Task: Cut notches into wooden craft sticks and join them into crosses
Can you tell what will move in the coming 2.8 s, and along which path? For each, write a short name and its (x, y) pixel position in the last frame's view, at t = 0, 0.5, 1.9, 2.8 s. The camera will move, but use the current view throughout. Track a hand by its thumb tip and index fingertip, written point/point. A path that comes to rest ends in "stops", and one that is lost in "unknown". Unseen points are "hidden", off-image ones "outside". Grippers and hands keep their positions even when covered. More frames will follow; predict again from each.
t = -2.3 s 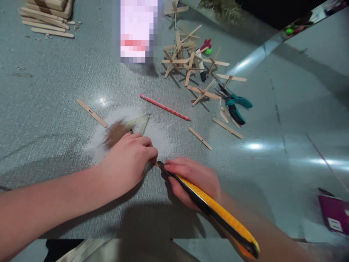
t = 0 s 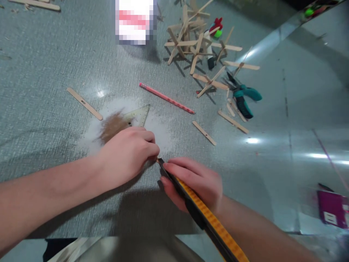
left hand: (155, 154)/(156, 162) (148, 153)/(156, 163) (144, 155)/(154, 164) (150, 154)/(154, 165)
right hand: (164, 176)/(161, 172) (170, 174)/(162, 172) stops

